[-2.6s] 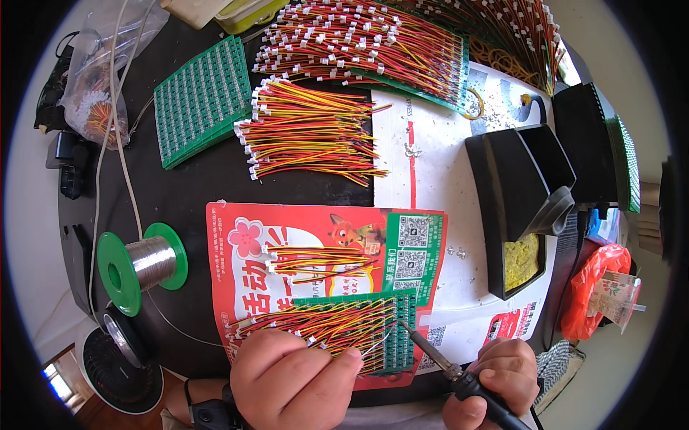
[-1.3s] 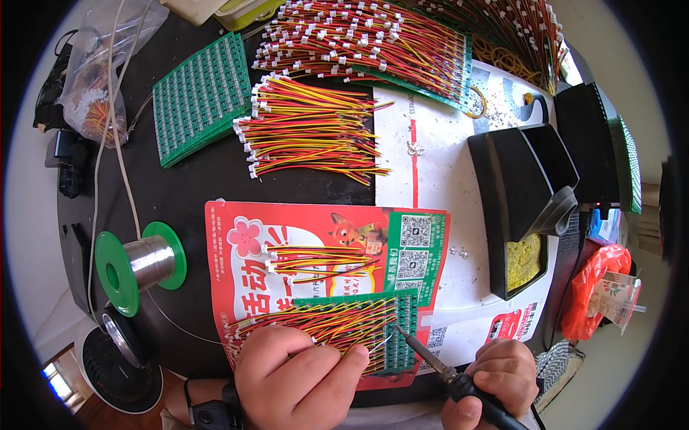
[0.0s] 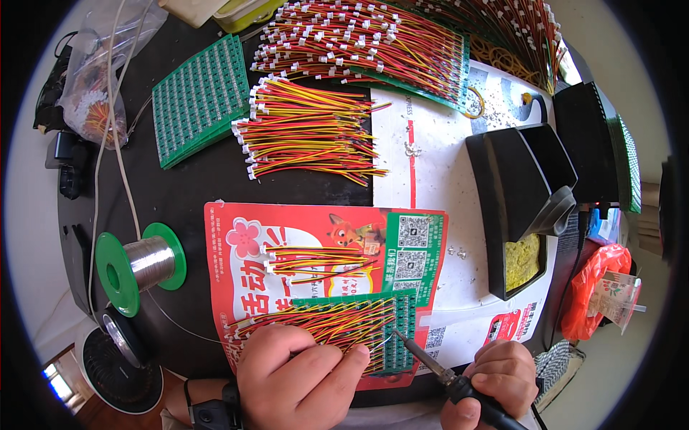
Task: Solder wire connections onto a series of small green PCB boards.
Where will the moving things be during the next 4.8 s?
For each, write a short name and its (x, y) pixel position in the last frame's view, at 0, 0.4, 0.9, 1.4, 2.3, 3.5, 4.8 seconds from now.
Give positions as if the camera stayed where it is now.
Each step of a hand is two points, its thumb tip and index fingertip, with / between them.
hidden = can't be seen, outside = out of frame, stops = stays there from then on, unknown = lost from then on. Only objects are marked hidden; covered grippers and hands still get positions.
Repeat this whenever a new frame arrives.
strand of silver solder wire: (194, 334) (197, 332) (197, 328) (200, 326) (192, 331) (198, 323) (199, 319)
left hand: (346, 358)/(361, 352) (352, 358)/(359, 352) (355, 358)/(361, 351) (356, 359)/(362, 352) (354, 363)/(361, 355) (354, 366)/(362, 357) (361, 369)/(365, 359)

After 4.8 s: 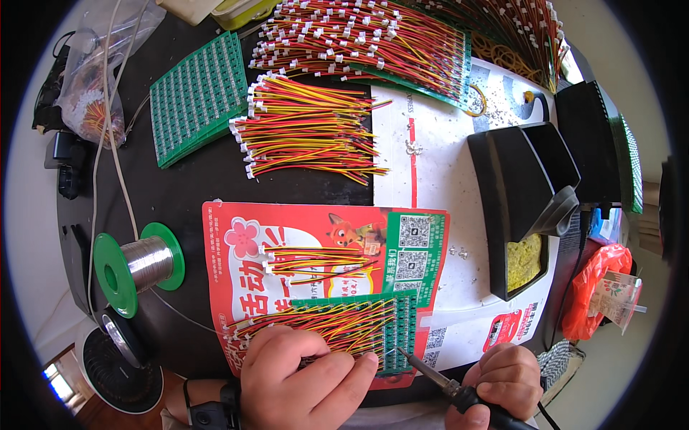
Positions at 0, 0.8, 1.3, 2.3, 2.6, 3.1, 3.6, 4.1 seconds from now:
black-handled soldering iron: (466, 399) (466, 401) (469, 402) (561, 275) (568, 294) (523, 364) (516, 357) (515, 361)
strand of silver solder wire: (194, 322) (193, 325) (197, 324) (164, 352) stops
left hand: (360, 371)/(365, 362) (350, 376)/(368, 365) (356, 369)/(361, 365) (225, 397)/(211, 401) (216, 367)/(204, 370) (352, 342)/(343, 340) (343, 344)/(347, 334) (346, 349)/(347, 334)
right hand: (470, 410)/(485, 387) (471, 412)/(486, 390) (473, 416)/(488, 392) (525, 313)/(561, 283) (529, 337)/(569, 300) (493, 401)/(537, 381) (481, 401)/(521, 373) (483, 404)/(524, 381)

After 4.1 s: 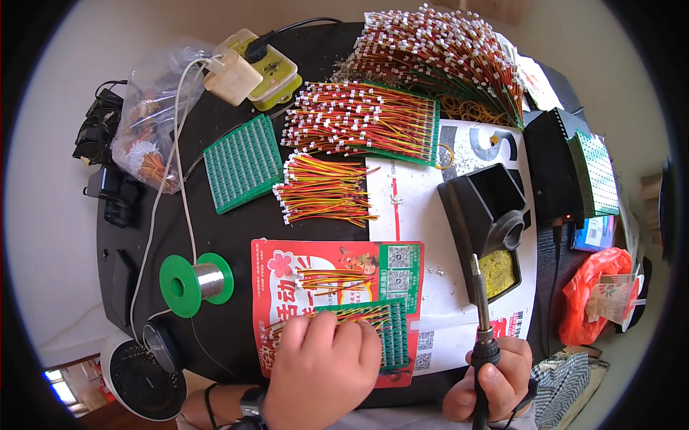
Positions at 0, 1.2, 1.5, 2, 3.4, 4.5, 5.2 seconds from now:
black-handled soldering iron: (486, 350) (484, 373) (476, 369) (459, 376) (453, 370) (455, 369) (449, 368)
left hand: (357, 348)/(358, 336) (382, 351)/(391, 339) (377, 355)/(385, 343) (381, 346)/(385, 337) stops
right hand: (466, 391)/(491, 364) (482, 399)/(502, 352) (467, 398)/(490, 348) (457, 382)/(471, 365) (442, 383)/(463, 365) (446, 382)/(470, 363) (441, 381)/(461, 362)

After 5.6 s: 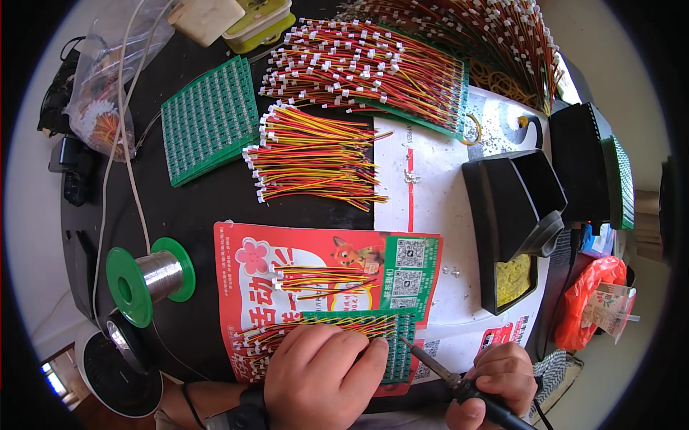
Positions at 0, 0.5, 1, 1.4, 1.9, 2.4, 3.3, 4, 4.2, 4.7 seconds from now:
black-handled soldering iron: (467, 390) (460, 386) (468, 391) (465, 389) (459, 385) (457, 386) (475, 394) stops
red and yellow wire lead with white connector: hidden hidden hidden hidden hidden hidden hidden hidden (328, 315) (367, 396)
left hand: (370, 355)/(378, 345) (368, 356)/(379, 346) (369, 356)/(379, 346) (368, 355)/(376, 344) (374, 349)/(376, 342) (380, 343)/(382, 342) (377, 352)/(379, 346) (292, 309)/(295, 305) (299, 336)/(297, 335) (356, 401)/(359, 388)
right hand: (459, 406)/(483, 381) (450, 398)/(474, 379) (457, 406)/(483, 381) (456, 405)/(481, 379) (441, 400)/(472, 382) (448, 399)/(471, 380) (465, 410)/(489, 383) (486, 404)/(507, 377) (471, 406)/(497, 384) (468, 409)/(492, 388)

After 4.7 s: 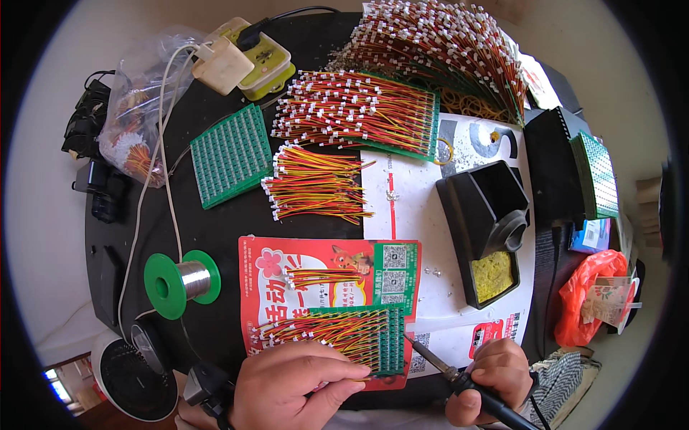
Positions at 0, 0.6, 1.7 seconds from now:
black-handled soldering iron: (463, 384) (454, 387) (444, 376)
red and yellow wire lead with white connector: (361, 377) (367, 371) (369, 334)
left hand: (352, 383)/(354, 369) (364, 360)/(370, 350) (368, 353)/(373, 340)
right hand: (456, 395)/(477, 374) (446, 394)/(465, 378) (434, 385)/(457, 369)

